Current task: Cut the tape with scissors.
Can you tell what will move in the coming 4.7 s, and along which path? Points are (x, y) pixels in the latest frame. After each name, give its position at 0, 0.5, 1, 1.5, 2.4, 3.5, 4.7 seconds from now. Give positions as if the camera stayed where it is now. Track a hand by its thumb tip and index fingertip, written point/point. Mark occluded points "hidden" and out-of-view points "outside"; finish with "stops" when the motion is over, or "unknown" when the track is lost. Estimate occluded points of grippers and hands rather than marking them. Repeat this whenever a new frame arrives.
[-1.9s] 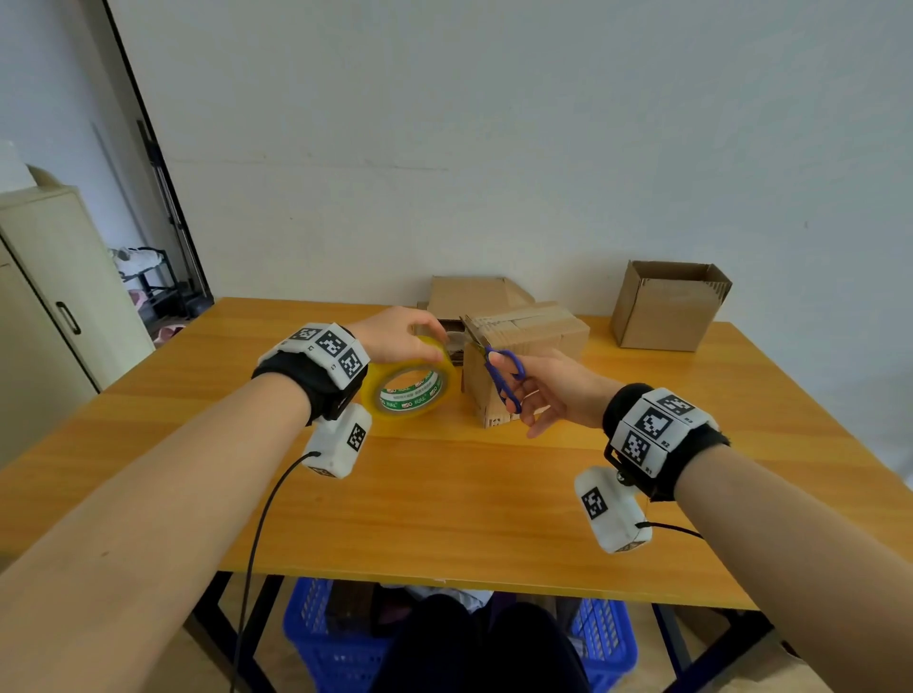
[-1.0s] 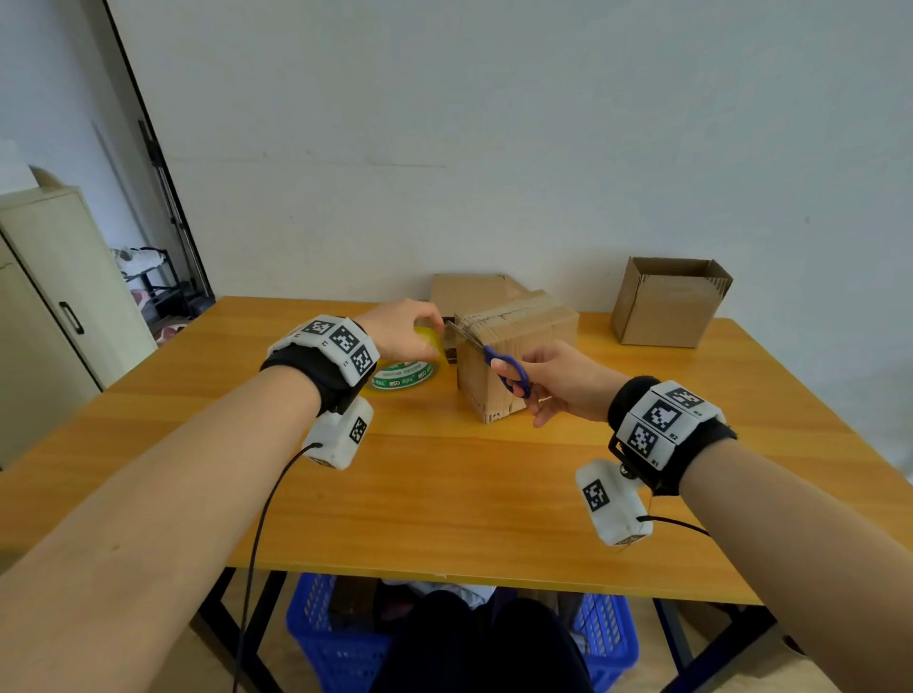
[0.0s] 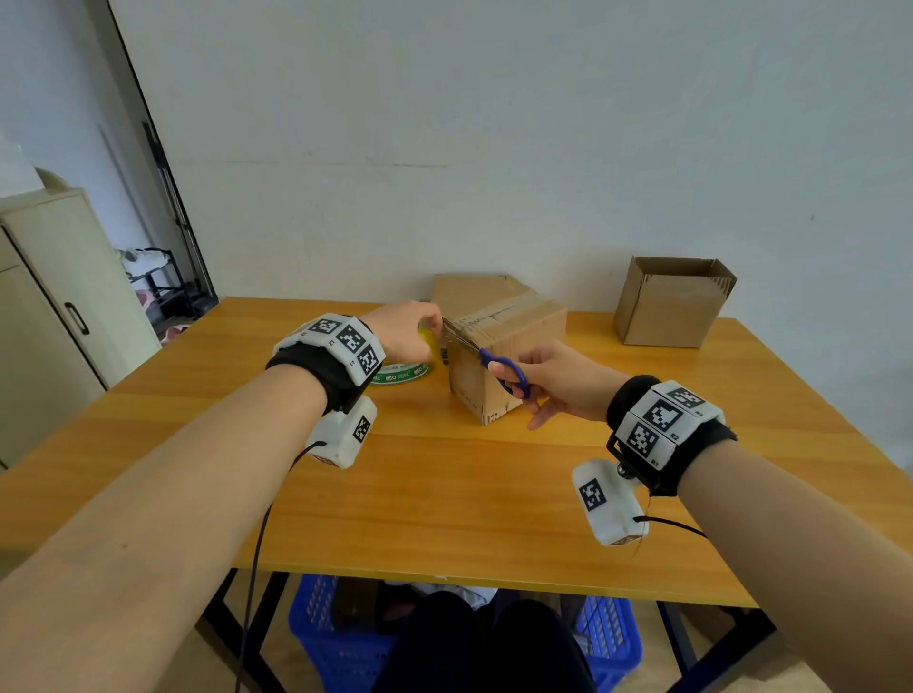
yellow tape roll: (402, 364) (407, 379) (406, 394) (408, 392) (388, 386) (407, 359) (386, 406)
left hand: (430, 358)/(441, 333) (435, 365)/(451, 333) (428, 367)/(448, 337) (429, 368)/(450, 329) (416, 385)/(434, 353) (396, 373)/(427, 357) (414, 441)/(408, 434)
right hand: (486, 366)/(498, 388) (483, 356)/(492, 395) (488, 351)/(492, 392) (494, 356)/(498, 385) (478, 383)/(487, 404) (500, 380)/(510, 396) (494, 375)/(502, 390)

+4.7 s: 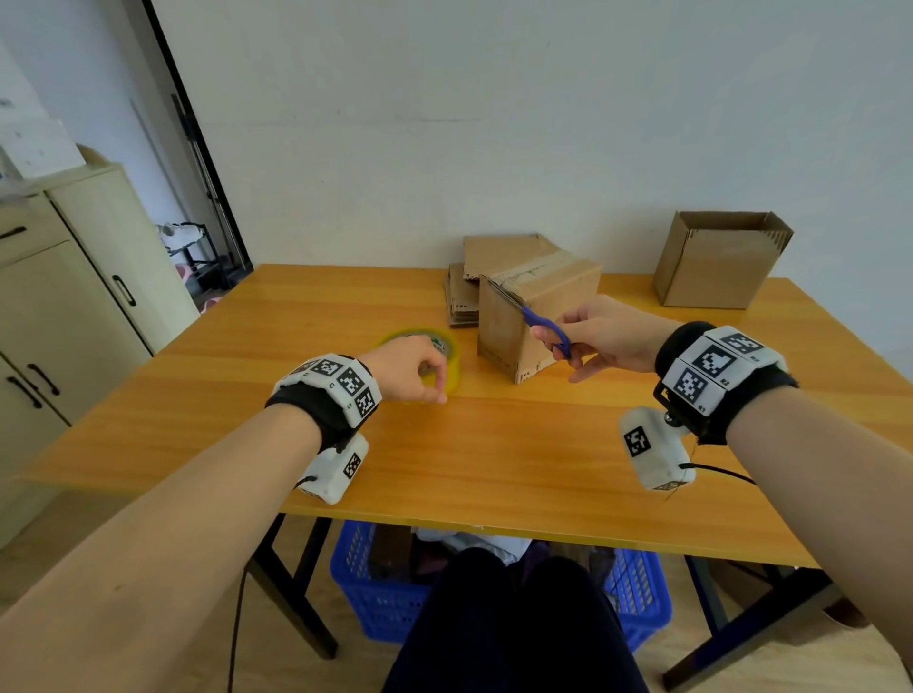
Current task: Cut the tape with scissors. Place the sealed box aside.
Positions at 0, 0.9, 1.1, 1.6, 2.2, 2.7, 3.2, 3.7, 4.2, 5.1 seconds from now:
blue-handled scissors: (531, 317) (533, 322) (535, 331) (533, 366) (519, 396) (510, 406) (506, 415) stops
small taped cardboard box: (536, 309) (536, 309) (542, 309) (543, 305) (549, 309) (559, 314) stops
left hand: (449, 399)/(442, 392) (457, 315)/(497, 260) (458, 295)/(518, 274) (459, 285)/(517, 279) (537, 323)/(517, 286) (511, 306)/(523, 265) (521, 295)/(522, 267) (519, 295)/(517, 269) (521, 294)/(512, 263) (523, 277)/(515, 299)
right hand: (530, 332)/(538, 347) (530, 336)/(543, 354) (525, 348)/(551, 367) (514, 376)/(545, 375) (539, 408)/(547, 391) (533, 411)/(541, 404) (536, 411)/(535, 408) (604, 275)/(608, 244) (605, 279)/(602, 277) (595, 277)/(600, 296)

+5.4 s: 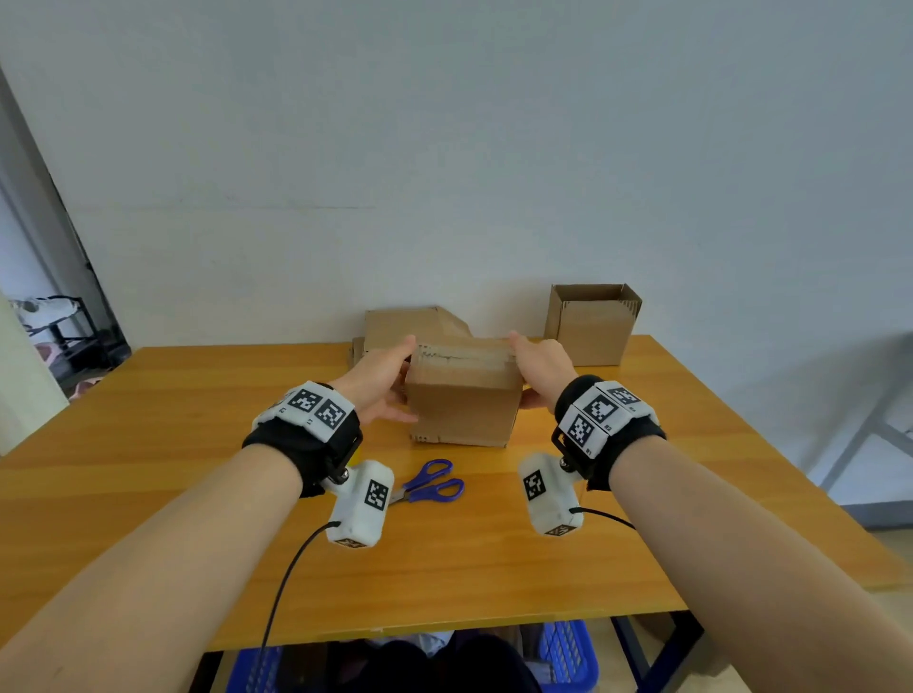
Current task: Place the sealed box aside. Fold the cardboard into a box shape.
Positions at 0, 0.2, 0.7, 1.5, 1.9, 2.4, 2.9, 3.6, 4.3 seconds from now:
small taped cardboard box: (462, 391) (475, 390) (543, 374) (627, 352) (625, 345) (618, 344) stops
foldable brown cardboard box: (412, 324) (412, 324) (412, 324) (412, 324) (412, 324) (412, 324) (412, 324) (424, 327) (482, 355)
left hand: (418, 342)/(425, 367) (432, 342)/(442, 367) (493, 340)/(501, 357) (594, 327)/(593, 331) (581, 322)/(573, 317) (471, 290)/(473, 286) (365, 328)/(364, 325) (379, 355)/(380, 337) (431, 391)/(421, 368)
right hand: (510, 334)/(513, 359) (524, 351)/(531, 364) (601, 399)/(588, 372) (641, 365)/(666, 341) (654, 355)/(680, 329) (566, 298)/(585, 269) (466, 330)/(491, 329) (455, 343)/(479, 342) (522, 373)/(557, 344)

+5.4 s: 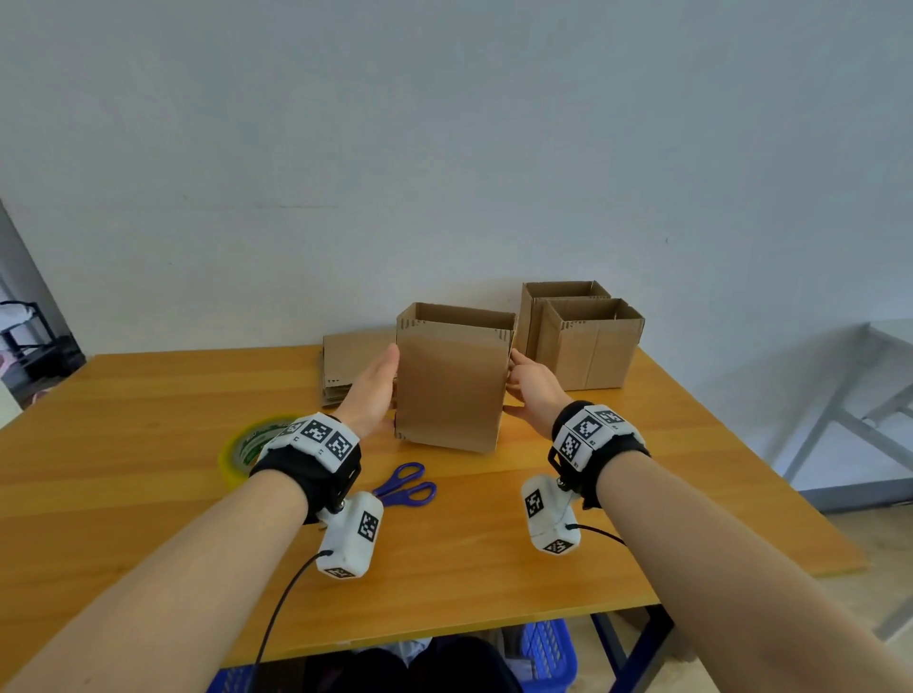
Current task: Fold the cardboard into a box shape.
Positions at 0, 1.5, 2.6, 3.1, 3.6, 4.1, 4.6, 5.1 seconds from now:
yellow tape roll: (258, 449) (258, 449) (258, 449) (258, 449) (258, 449) (258, 449) (258, 449) (278, 458)
foldable brown cardboard box: (452, 379) (443, 380) (418, 372) (425, 376) (432, 384) (434, 389) (427, 395) (422, 403)
left hand: (394, 341)/(406, 349) (398, 333)/(391, 344) (388, 361)/(368, 333) (403, 382)/(388, 340) (401, 367)/(409, 332) (415, 388)/(413, 350) (405, 395)/(386, 327) (301, 502)/(333, 429)
right hand: (507, 378)/(509, 352) (492, 339)/(480, 356) (462, 327)/(458, 330) (453, 372)/(456, 332) (456, 371)/(464, 337) (458, 349)/(480, 317) (422, 374)/(414, 338) (420, 376)/(414, 343)

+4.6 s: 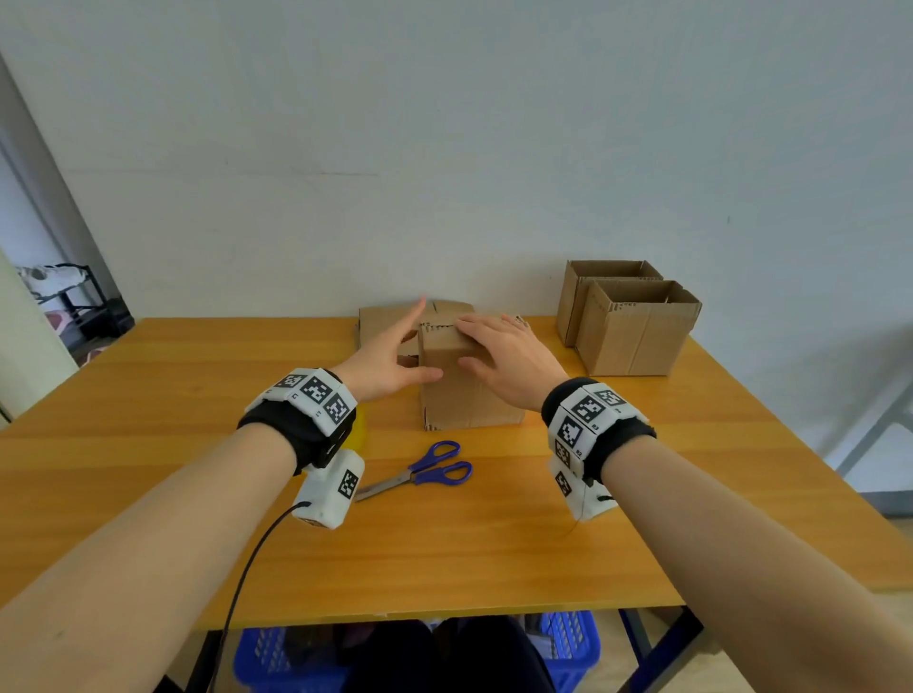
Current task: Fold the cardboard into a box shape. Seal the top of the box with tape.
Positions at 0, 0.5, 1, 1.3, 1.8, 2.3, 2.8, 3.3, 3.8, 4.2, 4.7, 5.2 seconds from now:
yellow tape roll: (352, 430) (309, 440) (331, 410) (381, 331) (415, 289) (427, 294) (434, 289) (443, 287) (444, 263) (442, 270) (462, 244) (464, 252)
left hand: (445, 373)/(427, 302) (339, 473)/(370, 403) (369, 401)/(370, 360) (404, 337)/(400, 307) (422, 321)/(440, 254) (429, 321)/(440, 274) (457, 308)/(451, 286) (413, 318)/(448, 281) (432, 256)/(394, 230) (420, 291)/(415, 277) (426, 238)/(431, 267) (442, 270)/(435, 276)
right hand: (463, 352)/(455, 314) (460, 354)/(455, 319) (461, 353)/(455, 320) (455, 349)/(454, 325) (443, 306)/(438, 276) (441, 302)/(440, 297) (453, 289)/(450, 288) (468, 286)/(468, 289) (489, 288)/(478, 298) (488, 289)/(477, 298) (499, 286)/(477, 289) (506, 288)/(501, 295)

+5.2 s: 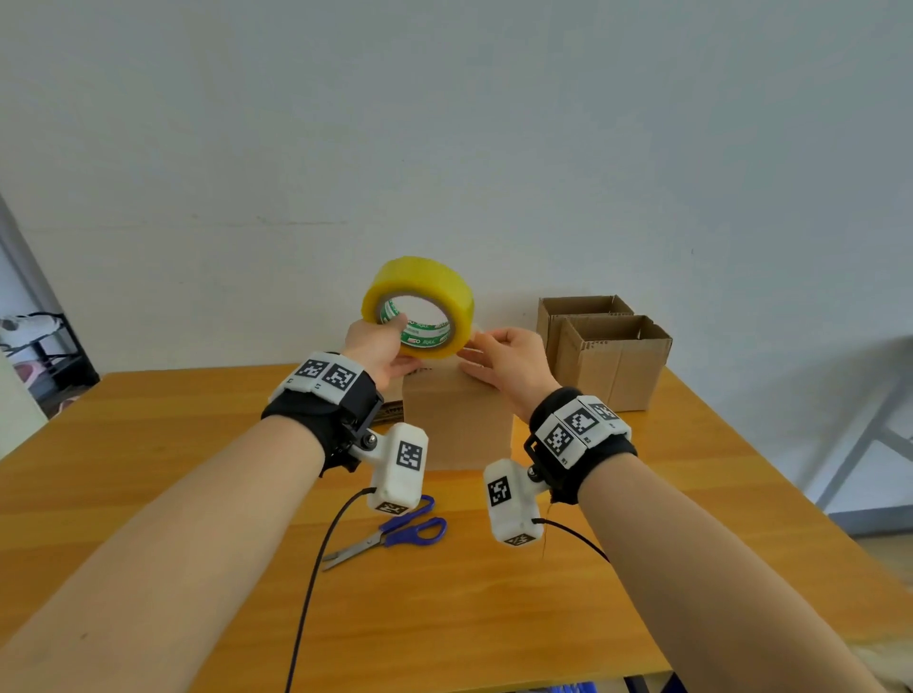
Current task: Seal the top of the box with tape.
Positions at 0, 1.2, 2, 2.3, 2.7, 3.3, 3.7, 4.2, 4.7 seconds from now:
yellow tape roll: (418, 309) (430, 314) (432, 304) (435, 300) (441, 305) (452, 307) (452, 321) stops
left hand: (407, 317)/(402, 323) (411, 301)/(418, 312) (414, 288)/(413, 300) (416, 285)/(415, 300) (422, 285)/(418, 305) (427, 311)/(424, 323) (432, 312)/(424, 330) (434, 315)/(424, 334) (437, 324)/(424, 337)
right hand: (472, 334)/(469, 340) (511, 352)/(512, 349) (487, 348)/(480, 341) (501, 343)/(486, 327) (515, 350)/(517, 343) (530, 357)/(522, 356) (529, 380)/(525, 379) (526, 384)/(511, 381) (507, 339)/(496, 355)

